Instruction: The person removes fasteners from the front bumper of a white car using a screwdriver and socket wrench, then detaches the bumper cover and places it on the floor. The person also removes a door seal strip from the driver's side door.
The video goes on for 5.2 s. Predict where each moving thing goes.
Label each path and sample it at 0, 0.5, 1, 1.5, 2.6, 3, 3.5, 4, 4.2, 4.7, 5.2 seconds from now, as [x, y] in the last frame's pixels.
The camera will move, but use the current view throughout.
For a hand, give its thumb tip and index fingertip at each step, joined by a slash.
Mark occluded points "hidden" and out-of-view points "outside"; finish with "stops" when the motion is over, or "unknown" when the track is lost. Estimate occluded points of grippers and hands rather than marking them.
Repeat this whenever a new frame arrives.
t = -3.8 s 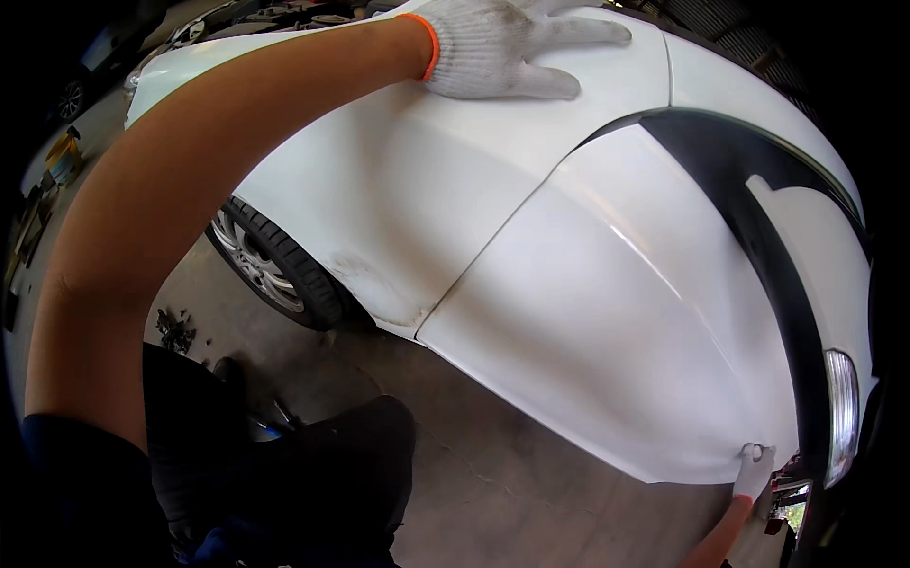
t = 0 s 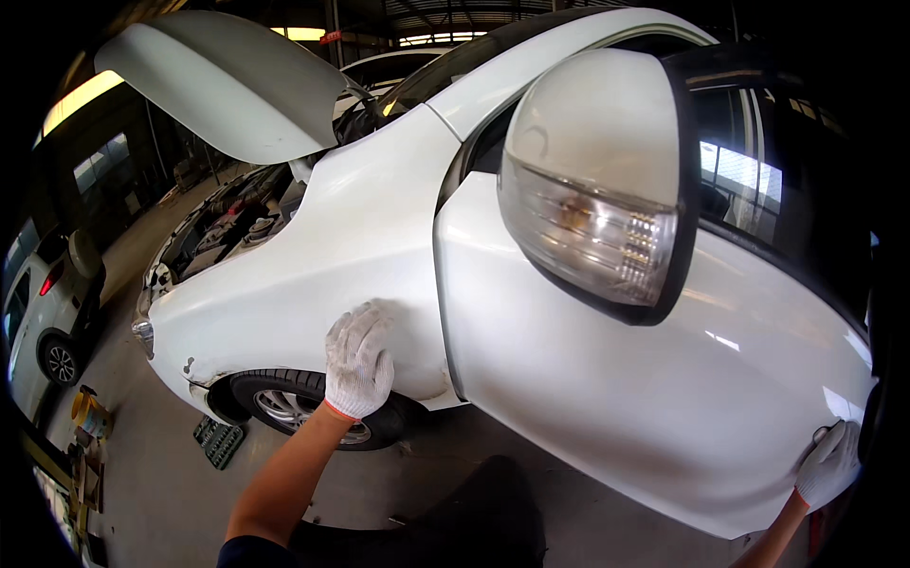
white car front door: [668, 348] [666, 329] [697, 362] [696, 374] [784, 436] [816, 417] hidden hidden hidden hidden hidden
black-handled ratchet wrench: hidden hidden [457, 512] [457, 512] outside outside hidden hidden hidden hidden hidden
black-handled socket screwdriver: [388, 507] [388, 507] [388, 507] [408, 498] outside hidden hidden hidden hidden hidden hidden
left hand: [379, 353]/[386, 321] [379, 506]/[377, 503] [395, 526]/[403, 516] [426, 521]/[433, 520] outside outside unknown

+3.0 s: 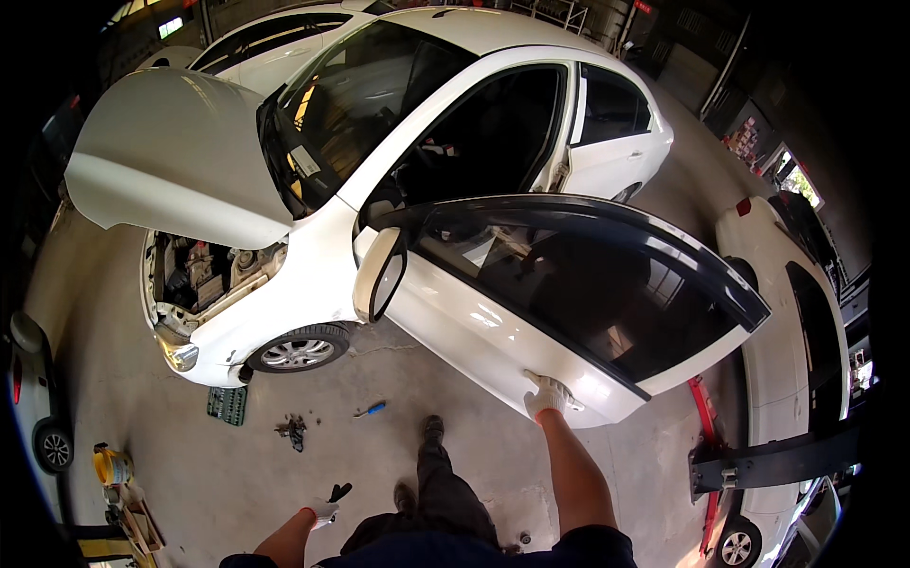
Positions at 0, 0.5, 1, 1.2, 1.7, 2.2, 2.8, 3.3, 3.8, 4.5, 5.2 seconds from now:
white car front door: [533, 319] [479, 353] stops
black-handled ratchet wrench: [336, 494] [498, 517] [677, 498] [706, 464] [744, 378] [739, 273] [650, 210] [577, 185] [530, 165] [498, 163] hidden
black-handled socket screwdriver: [343, 493] [476, 505] [641, 498] [666, 469] [697, 378] [689, 285] [650, 247] [585, 206] [545, 187] [516, 203] hidden
left hand: [338, 508]/[335, 513] [475, 524]/[461, 518] [651, 501]/[642, 498] [677, 473]/[667, 469] [702, 381]/[693, 381] [701, 286]/[699, 294] [663, 236]/[657, 239] [592, 192]/[586, 195] [551, 174]/[546, 169] [523, 184]/[515, 187] [448, 225]/[429, 240]
right hand: [528, 393]/[541, 376] [520, 508]/[507, 489] [666, 494]/[653, 499] [696, 459]/[685, 460] [741, 377]/[727, 375] [730, 272]/[718, 287] [638, 212]/[634, 221] [560, 193]/[565, 198] [515, 183]/[524, 188] [501, 187]/[499, 197] [384, 227]/[395, 231]

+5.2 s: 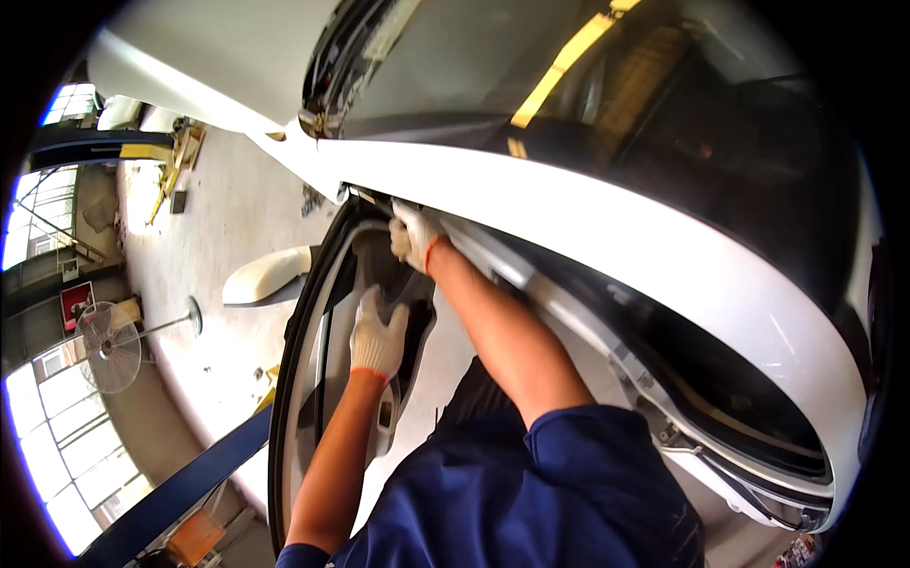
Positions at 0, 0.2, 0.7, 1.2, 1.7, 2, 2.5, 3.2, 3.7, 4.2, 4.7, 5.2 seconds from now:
white car front door: [338, 355] [338, 355] [338, 355] [338, 355] [338, 355] [338, 355] [338, 355] [338, 355] [338, 355] [331, 336] [332, 343] [332, 333]
left hand: [400, 311]/[373, 292] [390, 289]/[367, 276] [385, 268]/[376, 245] [392, 255]/[389, 238] [402, 240]/[401, 225] [394, 262]/[394, 248] [407, 210]/[400, 202] [400, 251]/[399, 249] [408, 237]/[397, 232] [325, 332]/[293, 301] [334, 342]/[305, 325] [335, 340]/[305, 325]
right hand: [396, 203]/[399, 221] [398, 188]/[396, 207] [405, 181]/[399, 198] [400, 185]/[392, 201] [400, 185]/[392, 200] [399, 184]/[390, 198] [388, 182]/[385, 194] [356, 205]/[366, 197] [363, 207]/[375, 191] [370, 210]/[384, 189] [380, 205]/[388, 193] [381, 204]/[387, 198]

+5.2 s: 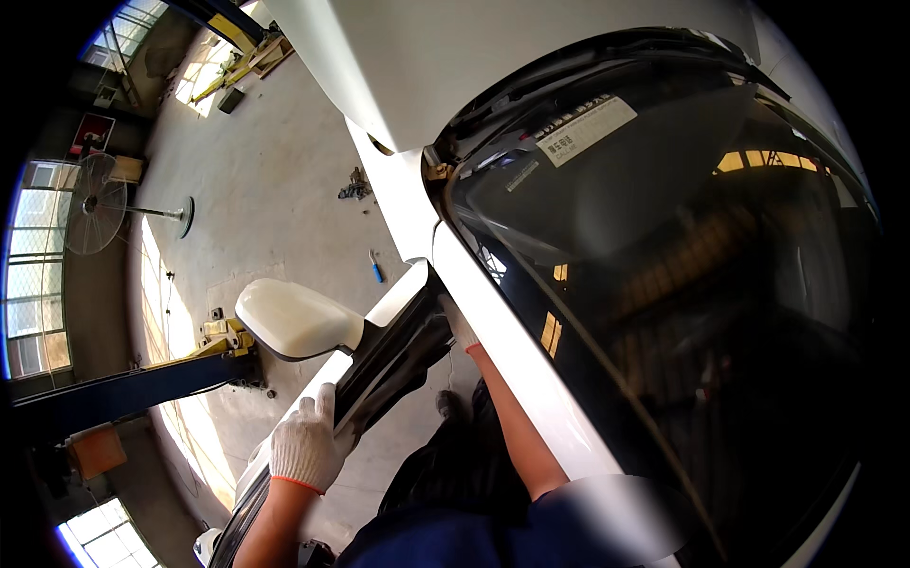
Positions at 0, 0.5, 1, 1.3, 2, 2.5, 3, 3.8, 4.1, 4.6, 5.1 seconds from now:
white car front door: [341, 398] [338, 400] [332, 406] [335, 404] [329, 406] [326, 408] [321, 414] [323, 342] stops
black-handled ratchet wrench: hidden hidden hidden hidden hidden hidden hidden [460, 327] [475, 334] [492, 321] [474, 306]
black-handled socket screwdriver: hidden hidden hidden hidden hidden hidden hidden [449, 374] [473, 386] [484, 356] hidden
left hand: [352, 427]/[324, 395] [350, 429]/[323, 393] [347, 426]/[322, 389] [343, 426]/[321, 387] [344, 425]/[321, 385] [345, 424]/[321, 387] [343, 425]/[322, 386] [413, 444]/[416, 430] [451, 398]/[444, 377] [487, 359]/[487, 353] [492, 330]/[494, 314]
right hand: [449, 289]/[456, 281] [456, 292]/[456, 290] [478, 286]/[465, 285] [467, 298]/[455, 297] [464, 296]/[454, 300] [464, 300]/[455, 303] [458, 298]/[450, 300] [483, 319]/[471, 323] [490, 346]/[482, 337] [503, 342]/[499, 328] [480, 322]/[480, 302]

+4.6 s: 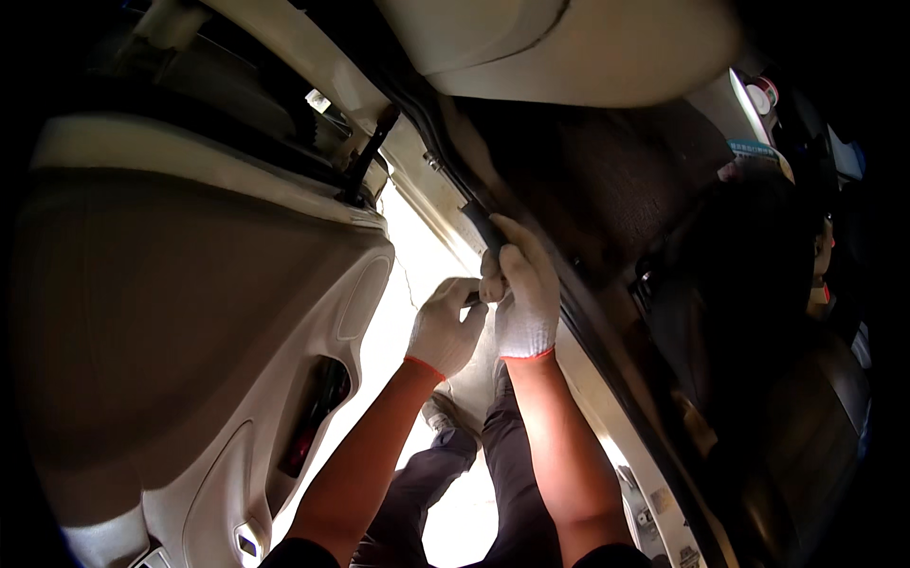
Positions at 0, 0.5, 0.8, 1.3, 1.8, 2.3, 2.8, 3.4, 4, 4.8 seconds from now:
white car front door: [178, 383] [178, 383] [178, 383] [178, 383] [178, 383] [178, 383] [178, 383] [178, 383] [178, 383] [146, 300]
black-handled ratchet wrench: [469, 206] [408, 168] [394, 160] [362, 137] [364, 131] [353, 140] [348, 144] [359, 137] [333, 126] [354, 134]
black-handled socket screwdriver: [473, 298] hidden hidden hidden hidden hidden hidden hidden [476, 137] [476, 137]
left hand: [482, 303]/[478, 290] [478, 237]/[472, 202] [460, 213]/[451, 181] [431, 200]/[415, 180] [436, 189]/[415, 162] [415, 203]/[401, 187] [418, 173]/[403, 163] [480, 112]/[508, 130] [367, 410]/[378, 405] [358, 365]/[366, 357]
right hand: [509, 250]/[490, 223] [436, 207]/[423, 157] [417, 182]/[413, 142] [381, 161]/[380, 123] [381, 155]/[378, 121] [361, 165]/[364, 130] [351, 167]/[351, 129] [367, 167]/[365, 156] [353, 163]/[361, 138] [359, 148]/[379, 161]

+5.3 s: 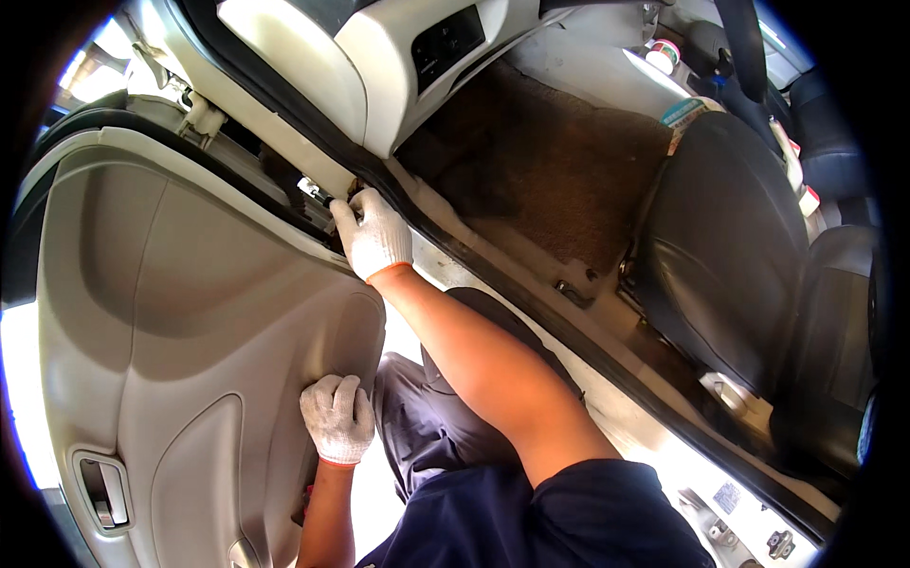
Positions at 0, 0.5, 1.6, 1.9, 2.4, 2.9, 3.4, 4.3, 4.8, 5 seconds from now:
white car front door: [171, 390] [169, 396] [171, 380] [170, 382] [188, 379] [173, 391] [171, 396] [177, 377] [166, 388] [172, 383]
right hand: [338, 212]/[358, 205] [342, 203]/[355, 224] [333, 213]/[359, 219] [337, 208]/[352, 232] [335, 213]/[354, 220] [335, 221]/[360, 219] [337, 228]/[362, 218] [334, 210]/[363, 209] [336, 220]/[358, 218] [332, 201]/[350, 205]

